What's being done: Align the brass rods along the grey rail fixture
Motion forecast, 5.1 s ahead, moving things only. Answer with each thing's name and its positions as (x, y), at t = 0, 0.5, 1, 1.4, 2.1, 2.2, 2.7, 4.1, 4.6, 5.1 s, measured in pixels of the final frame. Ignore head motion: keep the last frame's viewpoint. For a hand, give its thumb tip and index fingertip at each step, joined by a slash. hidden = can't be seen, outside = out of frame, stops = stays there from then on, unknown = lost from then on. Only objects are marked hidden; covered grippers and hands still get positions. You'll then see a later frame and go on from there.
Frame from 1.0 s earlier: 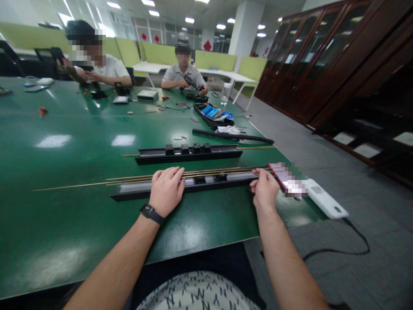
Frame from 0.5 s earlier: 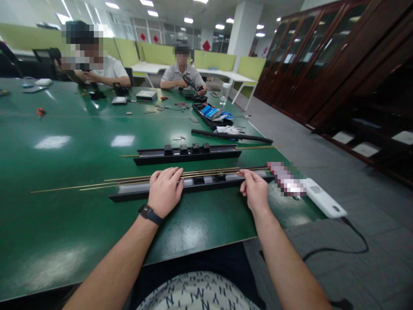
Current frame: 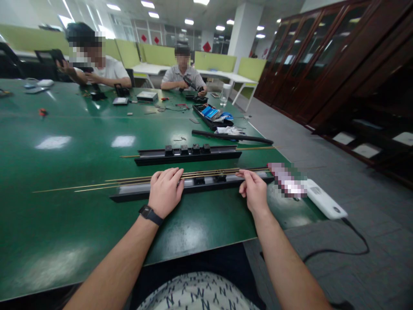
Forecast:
thin brass rod: (165, 181) (159, 181) (152, 182) (148, 183) (148, 183) (149, 183) (158, 181) (162, 181) (155, 182) (155, 182)

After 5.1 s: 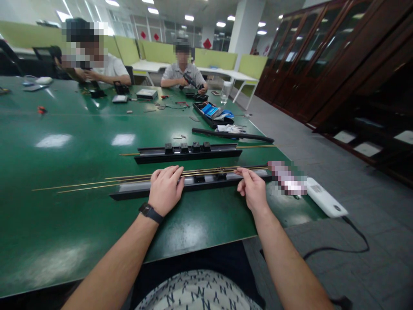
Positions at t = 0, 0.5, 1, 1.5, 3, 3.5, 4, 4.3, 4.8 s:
thin brass rod: (155, 180) (150, 181) (150, 181) (159, 179) (151, 180) (164, 179) (166, 179) stops
right hand: (244, 169)/(237, 169) (238, 170)/(233, 170) (240, 169)/(233, 170) (246, 167)/(241, 168) (240, 169)/(233, 170) (250, 167)/(245, 168) stops

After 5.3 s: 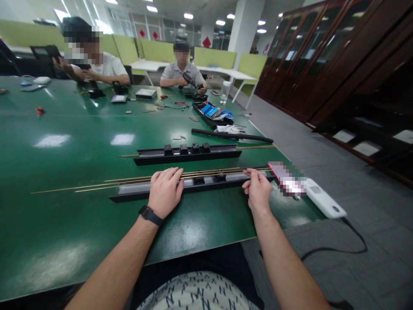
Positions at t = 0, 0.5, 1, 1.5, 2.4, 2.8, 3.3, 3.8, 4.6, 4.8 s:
thin brass rod: (166, 180) (166, 180) (167, 180) (166, 180) (159, 182) (154, 182) (155, 182) (163, 180) (166, 180) (166, 180)
right hand: (252, 168)/(247, 170) (253, 168)/(247, 170) (253, 168)/(247, 170) (253, 168)/(247, 170) (246, 170)/(241, 170) (242, 171)/(236, 171) (243, 170)/(237, 171) (250, 168)/(243, 170) (252, 168)/(246, 169) (252, 168)/(247, 169)

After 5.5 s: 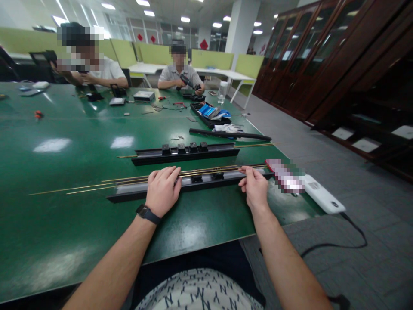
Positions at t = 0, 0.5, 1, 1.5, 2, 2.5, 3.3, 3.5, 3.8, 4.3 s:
thin brass rod: (161, 180) (151, 181) (156, 180) (164, 179) (164, 179) (161, 179) (156, 178) (158, 177) stops
right hand: (246, 166)/(242, 167) (239, 167)/(233, 168) (244, 166)/(238, 168) (250, 165)/(245, 167) (250, 165)/(245, 167) (246, 165)/(242, 167) (242, 166)/(236, 168) stops

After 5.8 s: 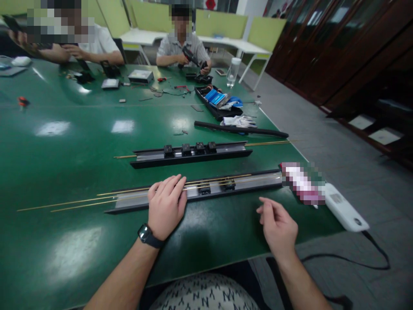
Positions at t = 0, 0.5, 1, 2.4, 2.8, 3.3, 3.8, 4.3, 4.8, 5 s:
right hand: (264, 203)/(259, 198) (261, 223)/(256, 221) (262, 223)/(258, 221) (262, 222)/(257, 221) (260, 221)/(256, 220) (260, 221)/(254, 219) (265, 192)/(261, 187) (256, 187)/(251, 181) stops

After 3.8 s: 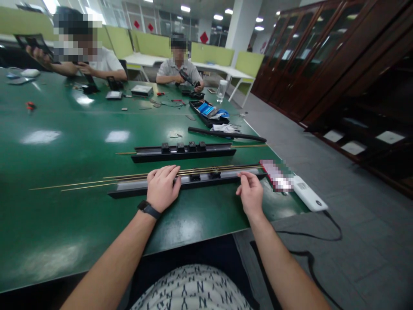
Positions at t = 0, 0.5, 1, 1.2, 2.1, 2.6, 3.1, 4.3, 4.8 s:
right hand: (243, 175)/(240, 173) (236, 172)/(233, 170) (236, 172)/(233, 168) (237, 172)/(233, 168) (240, 171)/(236, 168) (230, 174)/(227, 169) (233, 173)/(229, 168) (241, 171)/(238, 168) (241, 172)/(237, 169)

